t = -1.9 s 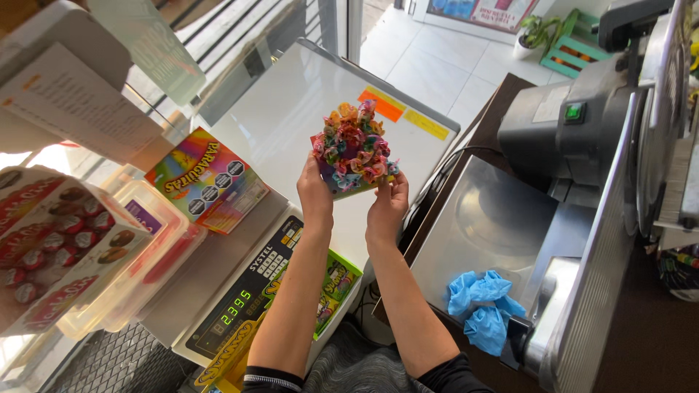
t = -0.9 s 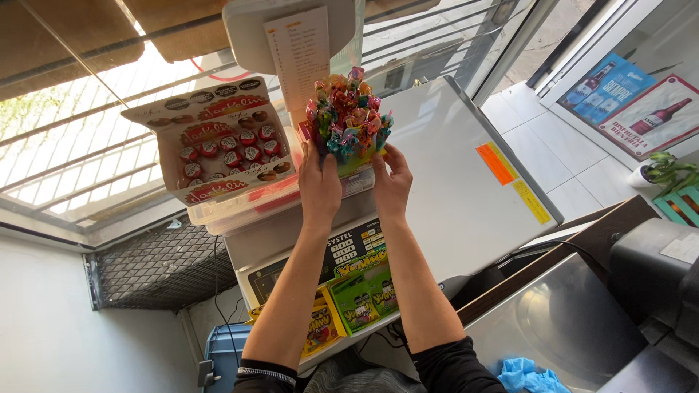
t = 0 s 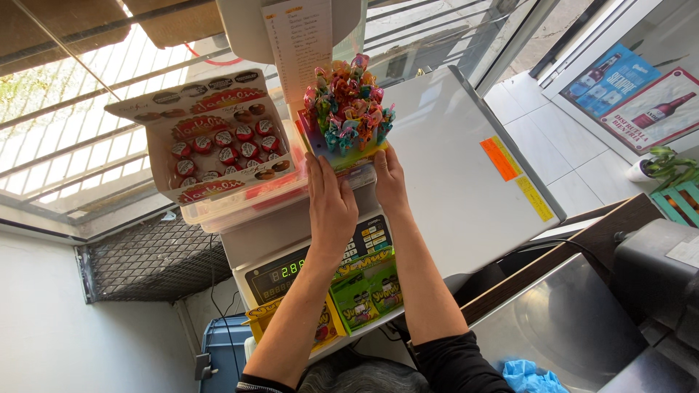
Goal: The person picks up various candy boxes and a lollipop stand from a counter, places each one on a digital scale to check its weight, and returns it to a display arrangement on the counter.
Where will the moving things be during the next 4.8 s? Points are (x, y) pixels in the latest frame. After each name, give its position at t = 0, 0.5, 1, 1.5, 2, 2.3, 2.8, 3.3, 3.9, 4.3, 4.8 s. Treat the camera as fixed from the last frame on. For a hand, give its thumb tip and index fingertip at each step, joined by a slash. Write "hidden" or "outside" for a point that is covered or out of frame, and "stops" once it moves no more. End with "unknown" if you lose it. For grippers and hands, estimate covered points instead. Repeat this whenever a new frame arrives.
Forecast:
colorful lollipop stand: (345, 118) (344, 116) (345, 116) (362, 131) hidden hidden hidden hidden hidden hidden hidden
left hand: (343, 182)/(324, 155) (340, 178)/(322, 154) (344, 182)/(320, 155) (422, 334)/(429, 313) outside outside outside outside outside outside outside
right hand: (377, 149)/(377, 129) (376, 150)/(373, 133) (378, 159)/(384, 138) (413, 304)/(401, 291) outside outside outside outside outside outside outside

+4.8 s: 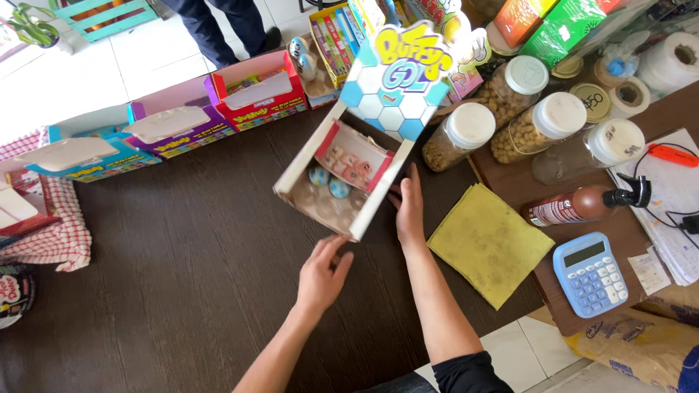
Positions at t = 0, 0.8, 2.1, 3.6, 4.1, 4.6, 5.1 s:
Buffys Gol soccer candy box: (347, 169) (350, 190) (203, 286) outside outside outside outside
left hand: (351, 255)/(347, 238) (313, 207)/(316, 199) (149, 364)/(142, 326) outside outside outside outside
right hand: (406, 177)/(414, 164) (384, 194)/(385, 171) (215, 296)/(205, 251) outside outside outside outside

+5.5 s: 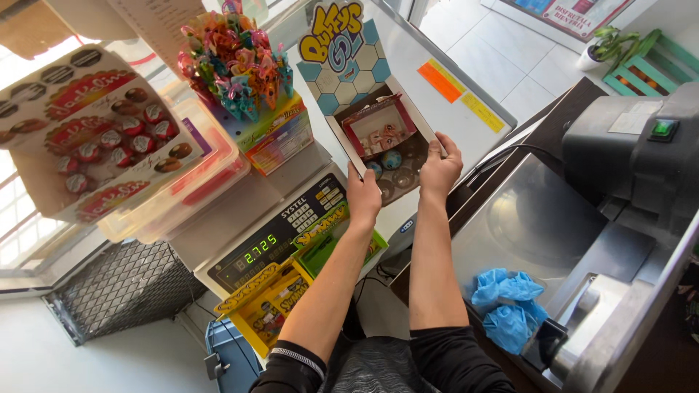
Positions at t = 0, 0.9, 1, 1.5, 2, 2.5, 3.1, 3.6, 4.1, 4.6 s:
Buffys Gol soccer candy box: (380, 136) (326, 105) (323, 100) (319, 96) (324, 96) (324, 96) hidden hidden hidden hidden
left hand: (368, 173)/(349, 166) (382, 169)/(351, 147) (386, 174)/(359, 149) (380, 173)/(365, 157) (383, 213)/(379, 191) (443, 349)/(453, 351) outside outside outside outside
right hand: (435, 140)/(439, 133) (371, 99)/(373, 96) (365, 94)/(368, 89) (360, 89)/(370, 82) (380, 149)/(388, 141) (444, 339)/(425, 338) outside outside outside outside

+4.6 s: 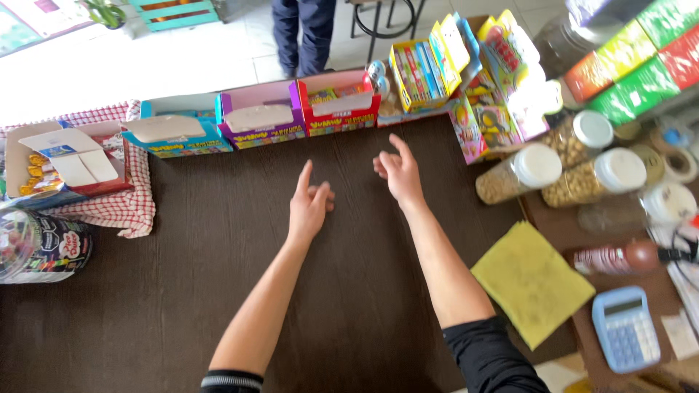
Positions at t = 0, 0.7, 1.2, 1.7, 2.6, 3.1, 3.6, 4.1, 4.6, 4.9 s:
red Yummy Dino candy box: (340, 103) (338, 106) (361, 167) (369, 184) (363, 194) (306, 228) (140, 390) outside outside outside
left hand: (324, 186)/(308, 162) (316, 127)/(315, 124) (350, 203)/(349, 201) (360, 227)/(340, 210) (340, 205)/(333, 212) (275, 260)/(263, 252) outside outside outside outside
right hand: (383, 154)/(391, 139) (375, 112)/(371, 112) (407, 167)/(403, 157) (394, 238)/(399, 209) (405, 204)/(402, 194) (346, 236)/(342, 222) outside/(177, 362) outside outside outside

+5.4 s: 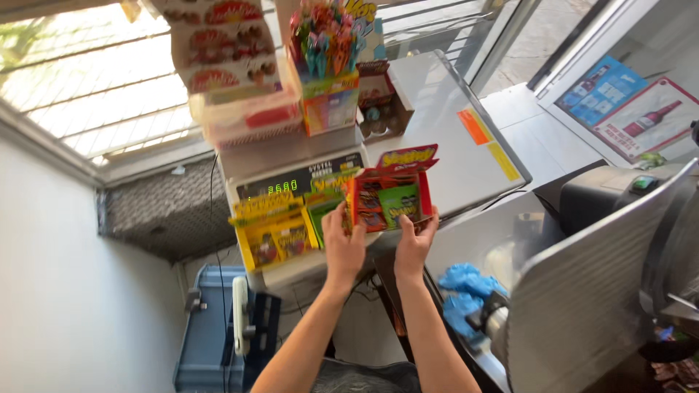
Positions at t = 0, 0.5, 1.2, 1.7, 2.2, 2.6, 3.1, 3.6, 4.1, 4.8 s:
red Yummy Dino candy box: (391, 196) (409, 167) (408, 159) (398, 148) (394, 141) (394, 142) (392, 143) (392, 143) hidden hidden
left hand: (361, 223)/(345, 204) (385, 176)/(372, 166) (403, 161)/(378, 152) (409, 179)/(385, 158) (409, 179)/(385, 158) (410, 180)/(386, 161) (411, 202)/(403, 174) (421, 363)/(429, 357) outside outside
right hand: (402, 214)/(433, 206) (408, 180)/(452, 183) (415, 181)/(443, 181) (405, 158)/(428, 162) (402, 141)/(425, 151) (400, 141)/(424, 152) (398, 191)/(411, 192) (394, 357)/(396, 363) outside outside

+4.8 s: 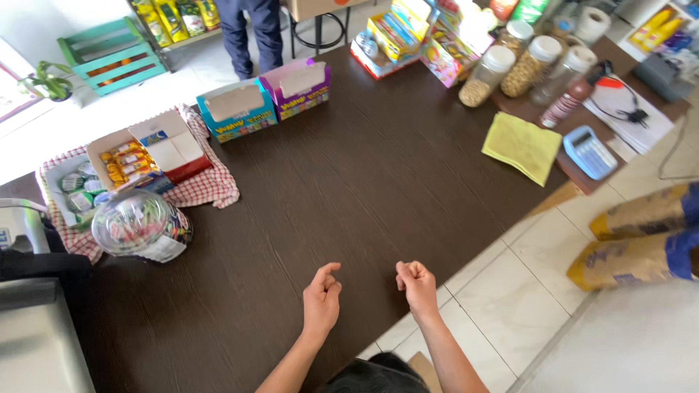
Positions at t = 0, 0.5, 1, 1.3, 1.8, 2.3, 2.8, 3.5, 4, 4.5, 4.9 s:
purple Yummy candy box: (297, 88) (297, 88) (297, 88) (296, 85) (352, 117) (362, 117) (360, 123) (312, 227) outside outside outside
left hand: (335, 280)/(341, 269) (321, 169)/(302, 155) (314, 109)/(275, 101) (310, 112)/(276, 106) (298, 128)/(293, 125) (327, 114)/(327, 123) (339, 123)/(330, 121) (297, 256)/(293, 253) outside outside outside
right hand: (398, 263)/(417, 280) (371, 145)/(372, 142) (325, 92)/(336, 65) (324, 85)/(325, 87) (371, 77)/(367, 79) (407, 100)/(394, 103) (386, 113)/(383, 107) (337, 194)/(321, 189) outside outside outside

